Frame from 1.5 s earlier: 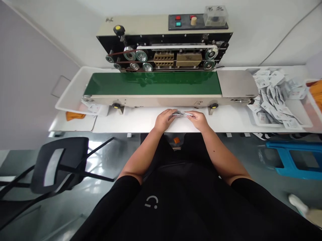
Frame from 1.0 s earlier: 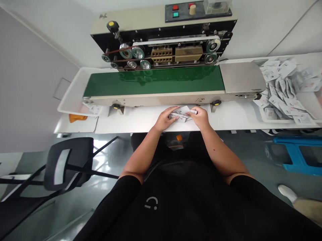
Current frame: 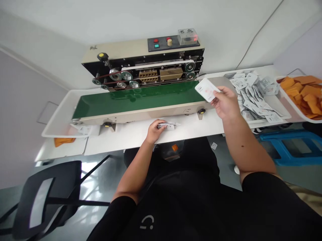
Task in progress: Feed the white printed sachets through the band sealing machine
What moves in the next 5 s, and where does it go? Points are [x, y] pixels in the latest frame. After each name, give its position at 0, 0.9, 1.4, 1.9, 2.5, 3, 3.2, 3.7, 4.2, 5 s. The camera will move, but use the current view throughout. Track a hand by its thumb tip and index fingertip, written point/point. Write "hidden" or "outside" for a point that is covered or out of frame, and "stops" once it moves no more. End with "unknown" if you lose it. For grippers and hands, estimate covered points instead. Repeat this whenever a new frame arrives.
white printed sachet: [207, 90] [100, 91] [100, 91] [100, 91] [100, 91] [100, 91] [100, 91] [100, 91] hidden hidden
white printed sachet: hidden hidden hidden [182, 117] [207, 76] [193, 77] [82, 93] stops
right hand: [212, 90]/[213, 91] [192, 82]/[193, 81] [177, 125]/[175, 124] [182, 119]/[182, 118] [211, 82]/[216, 79] [196, 81]/[196, 77] [189, 84]/[190, 81] [175, 125]/[174, 127] [177, 122]/[177, 125] [180, 113]/[183, 115]

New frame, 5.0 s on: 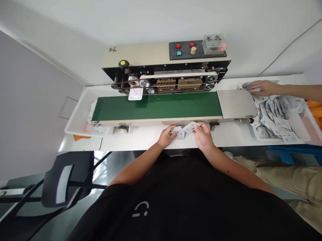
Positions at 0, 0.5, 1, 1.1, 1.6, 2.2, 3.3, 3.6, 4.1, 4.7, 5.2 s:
white printed sachet: [191, 127] [215, 99] [215, 92] [210, 91] [118, 102] [118, 102] [118, 102] [118, 102] [118, 102] hidden hidden
white printed sachet: hidden hidden hidden hidden hidden hidden [183, 131] [210, 111] [220, 88] [196, 90] [196, 90]
white printed sachet: hidden hidden hidden hidden hidden hidden [171, 129] [174, 131] [174, 131] [175, 132] [185, 132]
left hand: [178, 133]/[177, 128] [177, 133]/[177, 129] [177, 133]/[177, 128] [177, 133]/[177, 128] [178, 134]/[178, 129] [177, 134]/[176, 129] [175, 132]/[172, 129] [175, 132]/[172, 129] [176, 133]/[173, 129] [175, 133]/[174, 129] [184, 134]/[181, 126]
right hand: [195, 127]/[196, 127] [212, 107]/[215, 101] [216, 93]/[217, 94] [212, 91]/[212, 92] [197, 128]/[195, 127] [181, 139]/[182, 130] [184, 131]/[185, 128] [209, 115]/[209, 111] [222, 92]/[222, 89] [196, 120]/[199, 117] [188, 136]/[188, 135]

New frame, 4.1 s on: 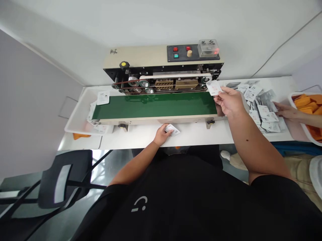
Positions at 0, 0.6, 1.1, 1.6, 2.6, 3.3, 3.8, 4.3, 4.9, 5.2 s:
white printed sachet: [214, 88] [192, 89] [192, 89] [192, 89] [192, 89] hidden hidden hidden hidden hidden
white printed sachet: [172, 129] [173, 130] [184, 130] [186, 131] [222, 89] [153, 87] stops
left hand: [174, 130]/[171, 127] [173, 131]/[172, 127] [181, 131]/[178, 124] [176, 138]/[175, 129] [174, 140]/[174, 138] stops
right hand: [216, 92]/[217, 89] [193, 118]/[195, 115] [185, 133]/[186, 132] [189, 132]/[188, 131] [220, 95]/[218, 96] [266, 99]/[264, 97] [251, 113]/[263, 107] [259, 112]/[263, 108] [261, 111]/[264, 107] [276, 104]/[272, 107]

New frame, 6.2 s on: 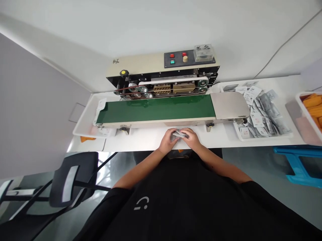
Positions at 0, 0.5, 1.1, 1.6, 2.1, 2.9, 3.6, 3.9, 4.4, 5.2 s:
stack of white printed sachets: [179, 135] [178, 136] [173, 133] stops
white printed sachet: hidden hidden [184, 130] [187, 132] [182, 161] [211, 97] [190, 94] stops
white printed sachet: hidden hidden hidden hidden hidden hidden hidden [184, 135] [188, 127] [202, 123]
right hand: [182, 136]/[179, 132] [182, 139]/[177, 132] [188, 132]/[187, 133] [191, 134]/[192, 133] [191, 162]/[185, 159] [212, 99]/[222, 92] [200, 117]/[205, 122] [184, 139]/[183, 138] [193, 127]/[194, 130] [203, 116]/[203, 117]

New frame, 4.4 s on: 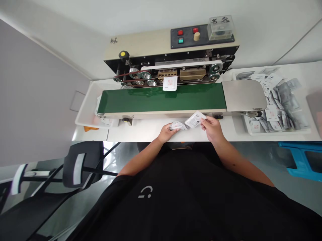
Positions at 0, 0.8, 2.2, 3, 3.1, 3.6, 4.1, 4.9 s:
stack of white printed sachets: [178, 126] [178, 125] [179, 125] [182, 132] [183, 135] hidden hidden hidden
white printed sachet: [195, 120] [213, 115] [159, 86] stops
white printed sachet: hidden hidden hidden hidden hidden [194, 115] [222, 85] [110, 94]
left hand: [180, 130]/[179, 127] [179, 129]/[178, 127] [179, 129]/[178, 124] [183, 137]/[183, 133] [183, 139]/[183, 135] [180, 133]/[179, 132] stops
right hand: [200, 119]/[201, 122] [214, 107]/[214, 108] [188, 130]/[188, 124] [187, 126]/[188, 128] [185, 128]/[185, 129] [196, 116]/[194, 114] [229, 88]/[235, 82] unknown

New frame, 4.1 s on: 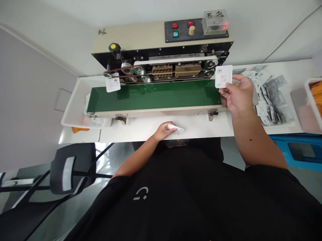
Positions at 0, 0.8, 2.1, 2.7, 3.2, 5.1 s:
white printed sachet: [223, 76] [100, 87] [100, 87] [100, 87] [100, 87] hidden
white printed sachet: [176, 129] [176, 128] [178, 123] [178, 127] [217, 86] [174, 78]
left hand: [176, 130]/[175, 129] [176, 129]/[175, 128] [172, 130]/[177, 125] [174, 129]/[175, 123] [171, 126]/[173, 122] [173, 126]/[174, 123]

